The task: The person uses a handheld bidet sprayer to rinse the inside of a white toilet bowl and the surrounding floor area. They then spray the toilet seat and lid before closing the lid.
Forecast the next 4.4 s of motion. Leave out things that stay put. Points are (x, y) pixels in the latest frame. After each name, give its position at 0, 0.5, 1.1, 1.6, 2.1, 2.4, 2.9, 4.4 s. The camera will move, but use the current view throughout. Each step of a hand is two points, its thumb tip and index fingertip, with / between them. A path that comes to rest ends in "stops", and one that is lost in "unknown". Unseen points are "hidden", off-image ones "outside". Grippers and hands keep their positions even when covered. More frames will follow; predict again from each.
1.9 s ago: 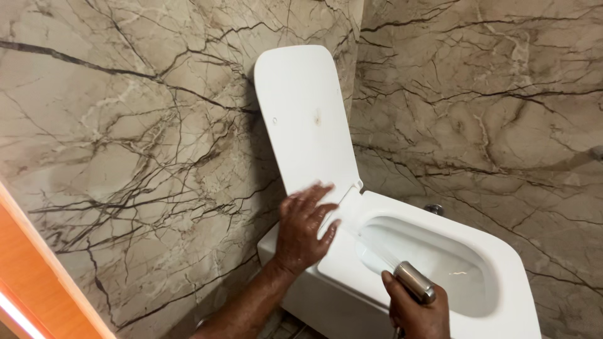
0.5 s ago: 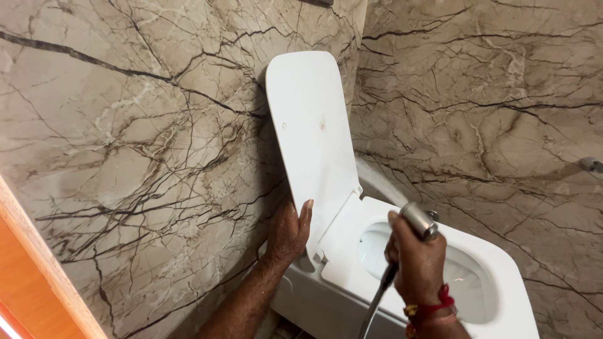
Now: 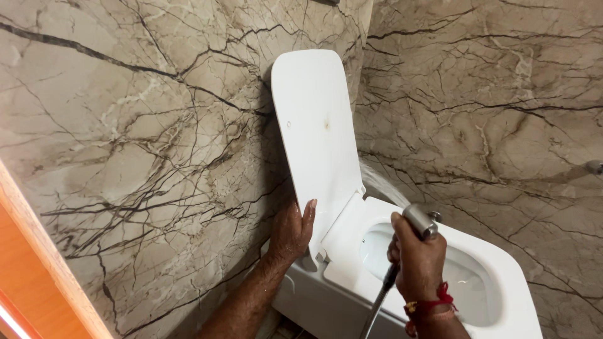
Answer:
chrome handheld bidet sprayer: (420, 221) (433, 231) (410, 238) (394, 252) (394, 272) (431, 265) (418, 275) (353, 309)
left hand: (313, 204)/(310, 205) (313, 203)/(311, 206) (313, 203)/(310, 210) (313, 204)/(308, 213) stops
right hand: (394, 218)/(397, 223) (407, 221)/(409, 230) (382, 229)/(384, 240) (367, 249)/(369, 257) (368, 269)/(371, 280) (399, 263)/(405, 275) (391, 274)/(393, 285) (331, 309)/(335, 313)

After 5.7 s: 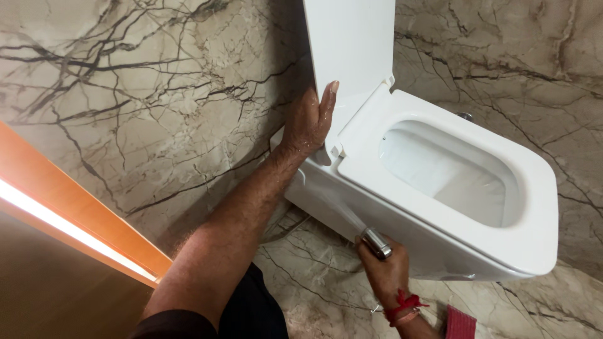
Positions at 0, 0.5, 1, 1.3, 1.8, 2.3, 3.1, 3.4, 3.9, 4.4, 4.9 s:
chrome handheld bidet sprayer: (376, 244) (407, 267) (429, 286) (441, 289) (439, 293) (466, 299) (527, 310) (541, 307) (571, 312) (574, 314) (539, 304)
left hand: (336, 88)/(327, 105) (336, 89)/(328, 108) (332, 91)/(323, 114) (334, 97)/(327, 100) (325, 95)/(312, 96) (330, 97)/(316, 83) (334, 91)/(317, 90) (334, 93)/(319, 90) (337, 94)/(321, 82) (334, 94)/(316, 85) (336, 92)/(321, 83)
right hand: (358, 241)/(361, 241) (386, 264)/(386, 272) (407, 278)/(407, 290) (418, 281)/(418, 291) (420, 285)/(420, 294) (443, 287)/(442, 304) (498, 292)/(500, 305) (512, 291)/(516, 304) (541, 292)/(544, 307) (540, 294)/(544, 301) (512, 286)/(517, 304)

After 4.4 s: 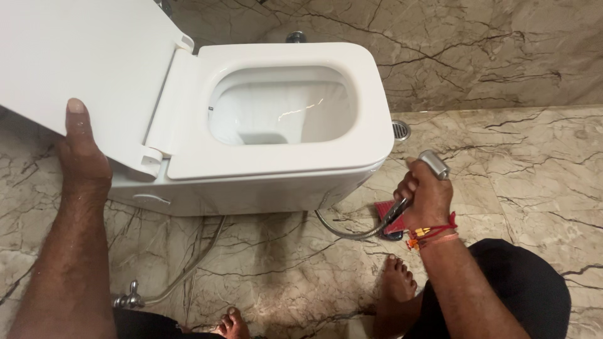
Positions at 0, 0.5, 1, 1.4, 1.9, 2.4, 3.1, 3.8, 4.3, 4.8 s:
chrome handheld bidet sprayer: (434, 165) (411, 172) (406, 174) (401, 177) (396, 183) (365, 199) (356, 199) (353, 200) (347, 200) (331, 201)
right hand: (407, 164)/(411, 169) (388, 171)/(397, 184) (384, 172)/(393, 186) (378, 176)/(387, 188) (373, 182)/(379, 191) (345, 201)/(350, 211) (337, 202)/(341, 217) (334, 203)/(339, 217) (326, 203)/(331, 218) (311, 205)/(318, 217)

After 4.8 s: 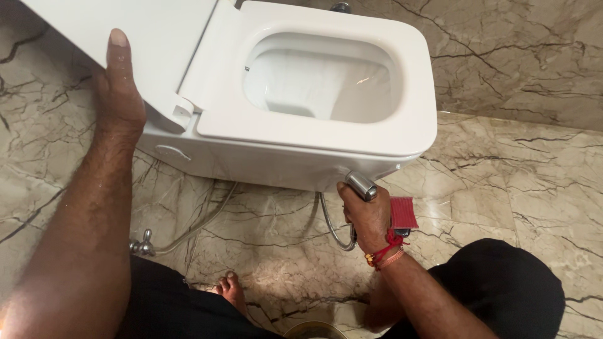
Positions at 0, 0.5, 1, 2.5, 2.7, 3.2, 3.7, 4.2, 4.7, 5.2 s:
chrome handheld bidet sprayer: (361, 186) (338, 179) (323, 176) (378, 181) (391, 182) (415, 179) (422, 177) (399, 176) (379, 176) (388, 183)
right hand: (339, 186)/(344, 199) (318, 180)/(322, 195) (302, 177)/(306, 191) (355, 180)/(357, 192) (367, 180)/(366, 189) (389, 177)/(389, 181) (396, 173)/(399, 183) (375, 175)/(372, 178) (355, 176)/(356, 183) (364, 180)/(364, 187)

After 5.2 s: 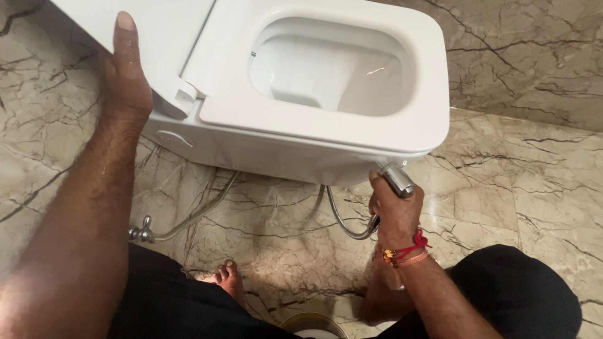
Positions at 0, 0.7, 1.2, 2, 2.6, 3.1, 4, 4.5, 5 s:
chrome handheld bidet sprayer: (397, 180) (423, 178) (403, 181) (356, 173) (321, 170) (310, 172) (300, 183) (295, 188) (290, 195)
left hand: (122, 25)/(138, 13) (121, 24)/(134, 10) (123, 26)/(136, 12) (115, 30)/(144, 26) (116, 26)/(147, 27) (126, 29)/(164, 50) (133, 29)/(158, 72) (136, 31)/(162, 69) (139, 36)/(167, 68)
right hand: (372, 176)/(372, 183) (397, 172)/(400, 183) (379, 177)/(381, 185) (332, 173)/(336, 188) (298, 169)/(303, 184) (287, 172)/(291, 182) (277, 184)/(281, 193) (272, 189)/(278, 196) (267, 195)/(274, 201)

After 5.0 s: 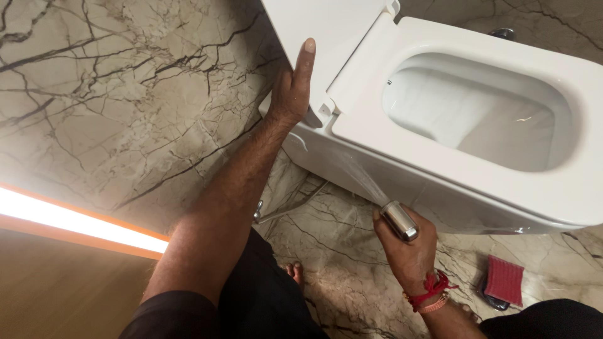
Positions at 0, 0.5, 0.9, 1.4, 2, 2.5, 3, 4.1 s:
chrome handheld bidet sprayer: (399, 221) (397, 224) (395, 228) (397, 231) (391, 233) (387, 234) (384, 234) (383, 232)
right hand: (376, 215)/(379, 222) (375, 218)/(378, 226) (373, 221)/(376, 227) (372, 224)/(377, 229) (366, 227)/(370, 234) stops

